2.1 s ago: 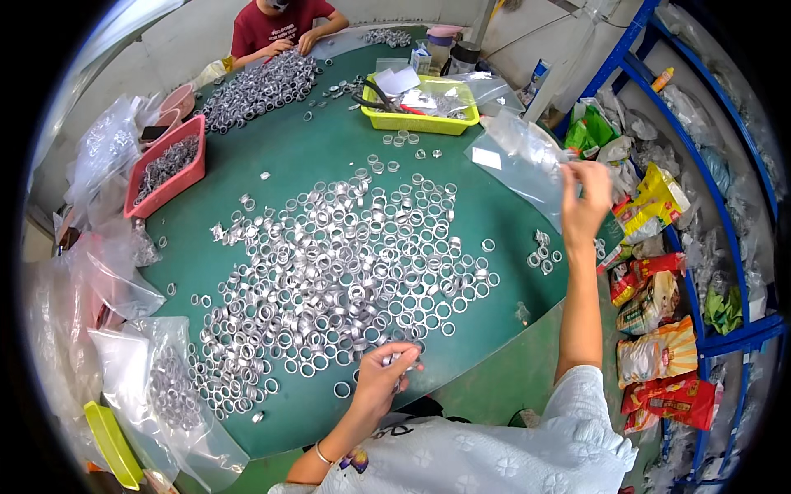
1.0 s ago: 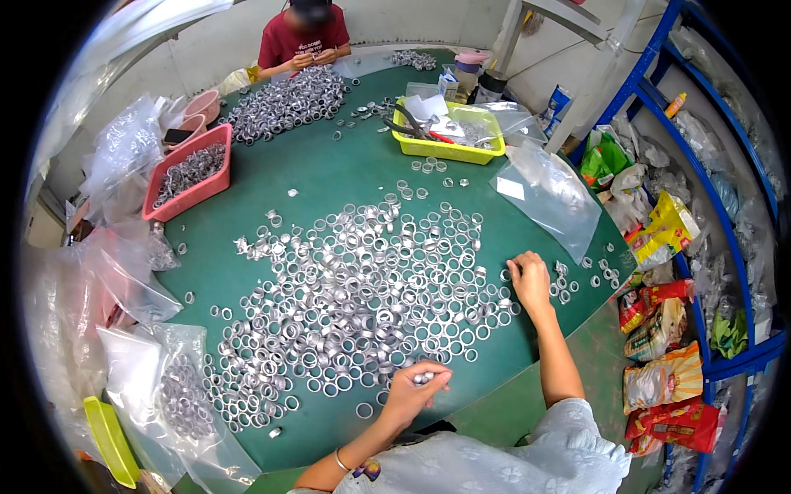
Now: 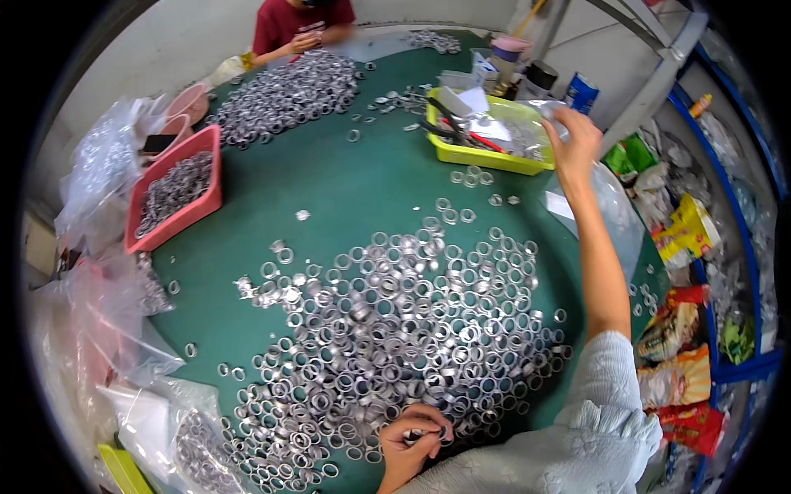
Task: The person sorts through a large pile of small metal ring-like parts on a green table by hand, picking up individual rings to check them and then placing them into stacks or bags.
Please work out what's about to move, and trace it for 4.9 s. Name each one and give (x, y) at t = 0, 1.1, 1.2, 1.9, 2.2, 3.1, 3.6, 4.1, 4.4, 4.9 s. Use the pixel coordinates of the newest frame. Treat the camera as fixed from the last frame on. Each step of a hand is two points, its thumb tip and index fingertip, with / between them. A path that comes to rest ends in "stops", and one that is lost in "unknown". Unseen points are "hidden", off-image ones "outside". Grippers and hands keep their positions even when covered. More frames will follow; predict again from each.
small clear plastic bag: (548, 116) (568, 122) stops
handful of metal rings: (418, 435) (452, 444) (451, 449) (421, 440) (433, 429) (377, 431) (393, 438) (393, 436) (403, 436) (419, 438)
pile of metal rings: (402, 346) (402, 346) (398, 348) (386, 375) stops
silver metal ring: hidden hidden hidden (482, 370) (462, 418) hidden hidden hidden hidden hidden
silver metal ring: hidden hidden hidden hidden hidden hidden hidden (479, 352) (465, 358) (462, 405)
left hand: (437, 435)/(435, 426) (455, 425)/(466, 422) (450, 430)/(462, 430) (416, 419)/(432, 404) (455, 430)/(454, 397) (349, 399)/(370, 394) (372, 406)/(387, 419) (375, 404)/(389, 414) (387, 410)/(404, 410) (407, 415)/(427, 400)
right hand: (546, 123)/(555, 119) (531, 249)/(539, 229) (504, 263)/(513, 238) (485, 383)/(487, 378) (473, 420)/(468, 418) (489, 348)/(491, 333) (513, 332)/(520, 326) (478, 362)/(477, 344) (467, 374)/(463, 353) (474, 416)/(454, 387)

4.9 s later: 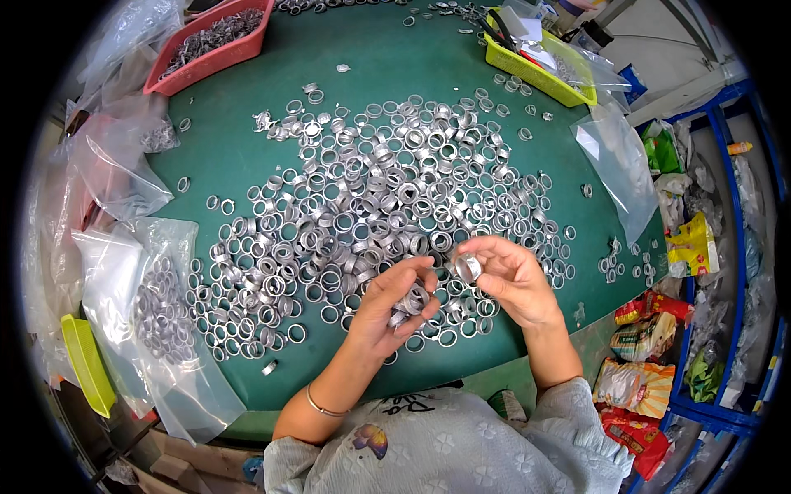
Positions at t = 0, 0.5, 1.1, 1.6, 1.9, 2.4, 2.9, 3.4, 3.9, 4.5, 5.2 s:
handful of metal rings: (409, 305) (391, 294) (392, 294) (394, 297) (400, 297) (420, 314) (414, 311) (413, 311) (417, 314) (425, 315) (417, 313)
silver metal ring: hidden hidden hidden hidden (494, 158) (461, 258) hidden hidden hidden hidden hidden
silver metal ring: hidden hidden hidden hidden hidden hidden (504, 147) (498, 196) (481, 232) (447, 281) hidden
left hand: (402, 271)/(427, 261) (375, 262)/(395, 247) (376, 264)/(396, 246) (379, 271)/(397, 250) (383, 270)/(406, 250) (421, 288)/(447, 264) (415, 286)/(432, 276) (412, 287)/(429, 274) (419, 290)/(436, 277) (429, 289)/(448, 276) (415, 280)/(434, 284)
right hand: (479, 281)/(462, 245) (524, 181)/(537, 156) (501, 166)/(501, 158) (467, 244)/(463, 230) (501, 154)/(499, 143) (457, 258)/(458, 249) (507, 149)/(512, 145) (513, 188)/(498, 185) (487, 245)/(484, 213) (450, 295)/(442, 265) (503, 154)/(504, 148)

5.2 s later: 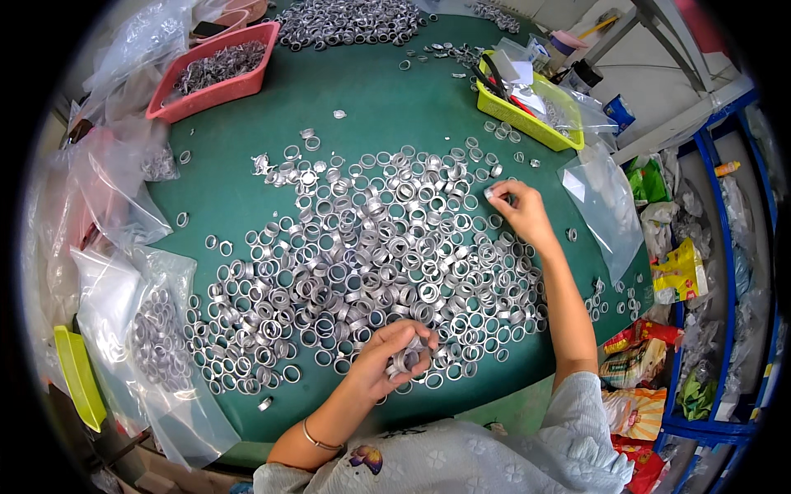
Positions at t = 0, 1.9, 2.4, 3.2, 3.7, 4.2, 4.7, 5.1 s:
silver metal ring: hidden (493, 158) (482, 152) (508, 148) (497, 146) hidden hidden hidden
silver metal ring: hidden hidden hidden hidden hidden hidden (511, 226) (521, 245)
right hand: (493, 202)/(495, 197) (499, 198)/(498, 187) (478, 162)/(480, 144) (499, 153)/(497, 141) (500, 144)/(490, 138) (513, 215)/(514, 220) (502, 230)/(501, 221) (520, 245)/(515, 250)

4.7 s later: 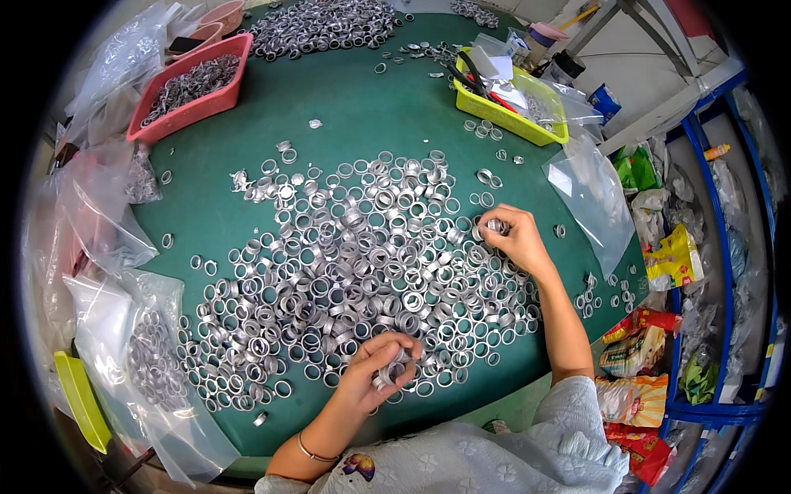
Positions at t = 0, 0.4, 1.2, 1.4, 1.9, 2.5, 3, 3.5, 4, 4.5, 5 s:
handful of metal rings: (392, 369) (393, 371) (393, 373) (392, 371) (393, 372) (395, 376) (393, 364) (362, 396) (307, 411) (225, 462) (150, 398)
silver metal ring: (492, 226) (501, 247) (516, 228) (508, 221) (455, 190) (478, 255) hidden hidden hidden hidden hidden
silver metal ring: hidden hidden hidden hidden (430, 191) (464, 236) (417, 356) hidden hidden hidden hidden
left hand: (389, 345)/(406, 345) (391, 347)/(408, 346) (393, 345)/(410, 346) (392, 344)/(409, 345) (390, 348)/(408, 353) (397, 350)/(415, 352) (369, 339)/(385, 324) (328, 379)/(351, 354) (277, 397)/(278, 379) (207, 462)/(200, 446) (136, 409)/(132, 388)
right hand: (482, 231)/(482, 222) (501, 247)/(496, 253) (500, 233)/(500, 222) (491, 226)/(491, 212) (437, 196)/(443, 184) (475, 225)/(445, 241) (412, 367)/(423, 344) (414, 401)/(404, 372) (382, 418)/(359, 403) (293, 429)/(284, 427) (320, 427)/(313, 423)

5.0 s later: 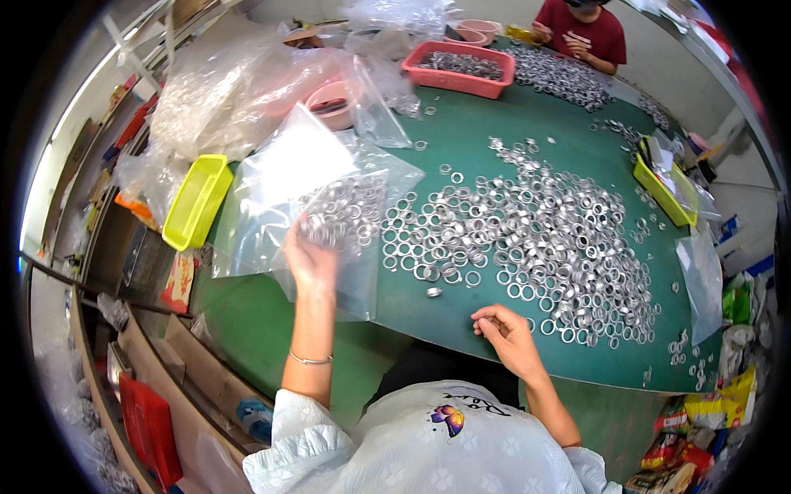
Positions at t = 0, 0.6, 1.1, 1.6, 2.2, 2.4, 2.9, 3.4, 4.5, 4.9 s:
silver metal ring: hidden hidden hidden hidden (528, 260) (517, 262) (522, 275) (508, 292) (500, 314) (501, 312)
left hand: (300, 224)/(309, 210) (384, 332)/(383, 317) (533, 250)/(542, 223) (504, 293)/(518, 284) (526, 270)/(523, 239) (516, 271)/(512, 245) (522, 289)/(519, 253) (503, 304)/(507, 280) (497, 329)/(507, 309) (501, 325)/(508, 302)
right hand: (481, 323)/(475, 319) (563, 307)/(573, 285) (553, 255)/(557, 227) (576, 308)/(575, 288) (559, 234)/(559, 214) (575, 247)/(578, 236) (536, 269)/(533, 244) (578, 287)/(578, 270) (533, 267)/(541, 265) (536, 273)/(540, 277)

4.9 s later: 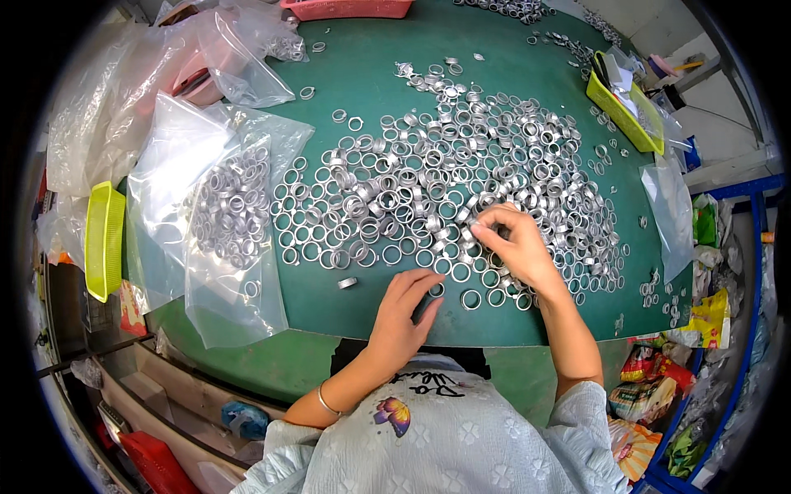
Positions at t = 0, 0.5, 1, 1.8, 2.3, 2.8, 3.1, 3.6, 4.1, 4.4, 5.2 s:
pile of metal rings: (460, 198) (458, 197) (454, 194) (431, 195) (427, 194) (422, 199) (423, 202) (411, 204) (443, 191) (446, 190) (461, 191)
silver metal ring: (435, 289) (434, 288) (424, 314) (402, 311) (361, 329) (344, 325) (354, 319) (363, 330) (362, 340) (357, 337) (354, 337)
left hand: (439, 303)/(442, 277) (433, 277)/(433, 255) (430, 298)/(453, 298) (408, 288)/(427, 283) (380, 317)/(386, 295) (359, 310)/(356, 283) (370, 308)/(365, 276) (358, 300)/(381, 302) (363, 314)/(379, 311) (360, 315)/(373, 309) (357, 315)/(369, 308)
right hand: (473, 233)/(479, 234) (471, 249)/(473, 230) (430, 213)/(440, 210) (406, 227)/(406, 212) (441, 214)/(438, 191) (378, 250)/(367, 230) (365, 214)/(363, 204) (343, 251)/(329, 235) (393, 245)/(386, 218) (438, 194)/(445, 187) (402, 196)/(386, 174)

